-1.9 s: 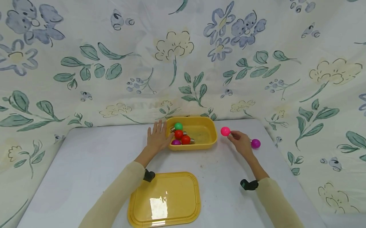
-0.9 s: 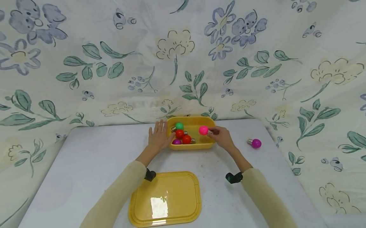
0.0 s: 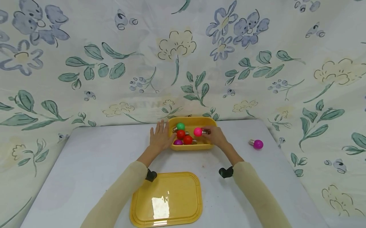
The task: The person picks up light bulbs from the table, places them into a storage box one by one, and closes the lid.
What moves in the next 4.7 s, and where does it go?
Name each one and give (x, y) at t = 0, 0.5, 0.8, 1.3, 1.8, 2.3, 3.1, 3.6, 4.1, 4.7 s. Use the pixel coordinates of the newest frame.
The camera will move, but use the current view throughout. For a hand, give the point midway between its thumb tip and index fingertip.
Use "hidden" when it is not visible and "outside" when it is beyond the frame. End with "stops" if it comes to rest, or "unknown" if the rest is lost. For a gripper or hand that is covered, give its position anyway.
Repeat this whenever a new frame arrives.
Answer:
right hand: (191, 132) (190, 133) (190, 133) (190, 134) (190, 134) (191, 133) (215, 131) (236, 134) (246, 138) (247, 142)

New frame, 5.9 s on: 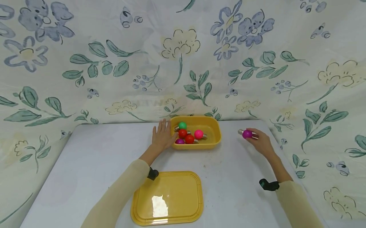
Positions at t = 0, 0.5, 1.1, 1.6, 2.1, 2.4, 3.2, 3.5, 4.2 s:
purple light bulb: (246, 134) (234, 128) (217, 126) (210, 127) (206, 127) (205, 126) stops
right hand: (237, 134) (225, 128) (207, 126) (200, 126) (197, 126) (196, 125) (193, 125) stops

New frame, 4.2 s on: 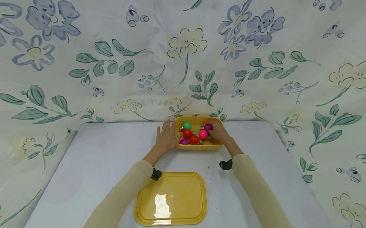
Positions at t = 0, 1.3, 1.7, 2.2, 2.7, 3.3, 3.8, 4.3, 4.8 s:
right hand: (197, 127) (199, 125) (204, 127) (206, 132) (208, 144) (210, 163) (204, 182) (198, 195) (197, 193)

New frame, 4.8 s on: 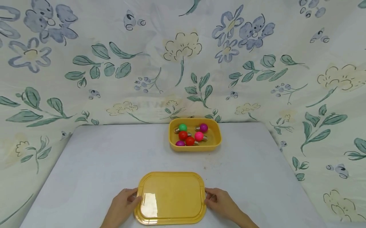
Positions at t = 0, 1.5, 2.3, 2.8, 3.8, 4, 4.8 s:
yellow plastic lid: (170, 198) (182, 176) (186, 154) (188, 150) (189, 145) stops
left hand: (132, 191) (144, 169) (149, 143) (150, 139) stops
right hand: (194, 194) (200, 169) (205, 143) (207, 139) (208, 139) (211, 136) (212, 135)

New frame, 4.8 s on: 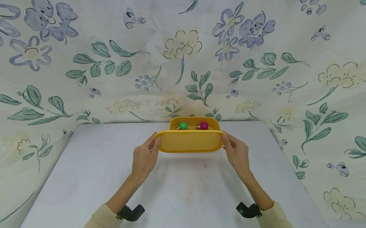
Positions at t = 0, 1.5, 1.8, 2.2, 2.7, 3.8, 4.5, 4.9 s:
yellow plastic lid: (190, 141) (193, 139) (193, 137) (193, 136) (193, 136) (195, 134) (197, 127) (196, 125)
left hand: (150, 135) (153, 134) (154, 134) (155, 132) (155, 132) (159, 130) stops

